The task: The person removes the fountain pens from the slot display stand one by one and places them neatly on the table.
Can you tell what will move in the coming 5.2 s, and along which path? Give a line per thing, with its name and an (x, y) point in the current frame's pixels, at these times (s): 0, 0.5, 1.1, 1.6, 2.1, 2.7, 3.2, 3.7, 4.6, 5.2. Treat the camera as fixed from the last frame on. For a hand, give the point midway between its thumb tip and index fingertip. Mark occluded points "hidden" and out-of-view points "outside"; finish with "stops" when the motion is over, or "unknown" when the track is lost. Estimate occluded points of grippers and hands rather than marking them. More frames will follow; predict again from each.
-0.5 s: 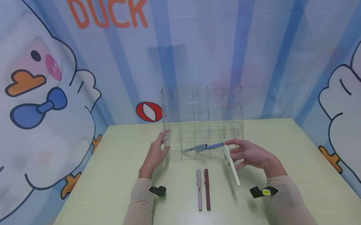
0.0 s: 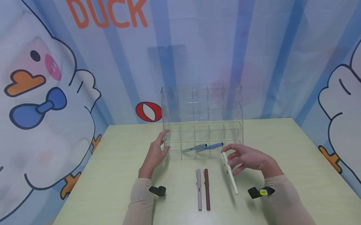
pale green-white fountain pen: (230, 173) (226, 177) (223, 180) (219, 183) (217, 186) (216, 188) stops
right hand: (221, 154) (219, 159) (216, 161) (213, 164) (211, 168) (211, 170) (211, 170) (211, 170) (216, 158) (218, 147)

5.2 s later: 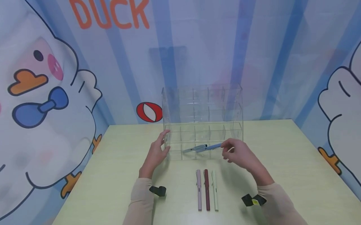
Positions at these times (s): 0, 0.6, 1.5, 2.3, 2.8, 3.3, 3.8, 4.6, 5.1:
right hand: (218, 147) (216, 140) (213, 141) (211, 146) (211, 148) (211, 147) (213, 146) (213, 144) (213, 143)

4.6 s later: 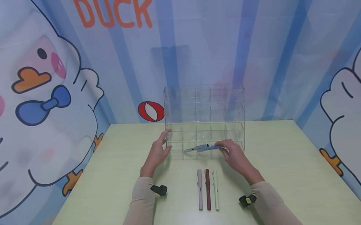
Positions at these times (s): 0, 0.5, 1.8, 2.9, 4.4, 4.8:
blue fountain pen: (212, 148) (213, 146) (221, 140) (230, 137) (239, 141) (239, 148)
right hand: (214, 144) (214, 143) (223, 132) (233, 125) (238, 124) (237, 129)

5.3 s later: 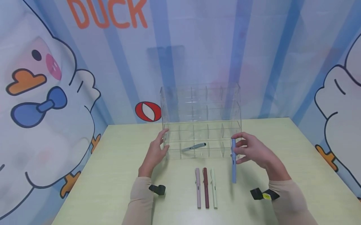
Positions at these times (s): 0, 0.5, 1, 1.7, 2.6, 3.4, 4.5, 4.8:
blue fountain pen: (234, 161) (231, 168) (227, 172) (224, 180) (220, 186) stops
right hand: (228, 141) (224, 148) (221, 153) (217, 160) (214, 166) (216, 169) (207, 145) (202, 143)

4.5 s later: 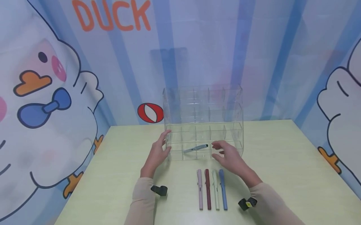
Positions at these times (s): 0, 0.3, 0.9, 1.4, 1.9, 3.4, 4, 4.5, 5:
gray-teal fountain pen: (196, 148) (196, 148) (196, 148) (195, 148) (196, 147) (214, 137) (222, 138) (228, 140) (232, 143)
right hand: (210, 146) (204, 144) (198, 143) (196, 143) (197, 142) (217, 129) (224, 127) (228, 127) (230, 128)

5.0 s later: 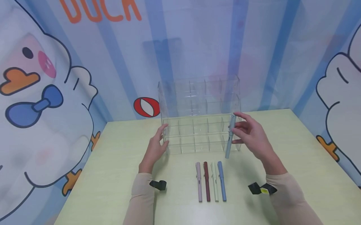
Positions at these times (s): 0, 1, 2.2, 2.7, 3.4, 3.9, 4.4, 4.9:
gray-teal fountain pen: (230, 136) (238, 148) (234, 166) (233, 172) (229, 179) stops
right hand: (228, 121) (231, 131) (225, 149) (224, 155) (222, 162) stops

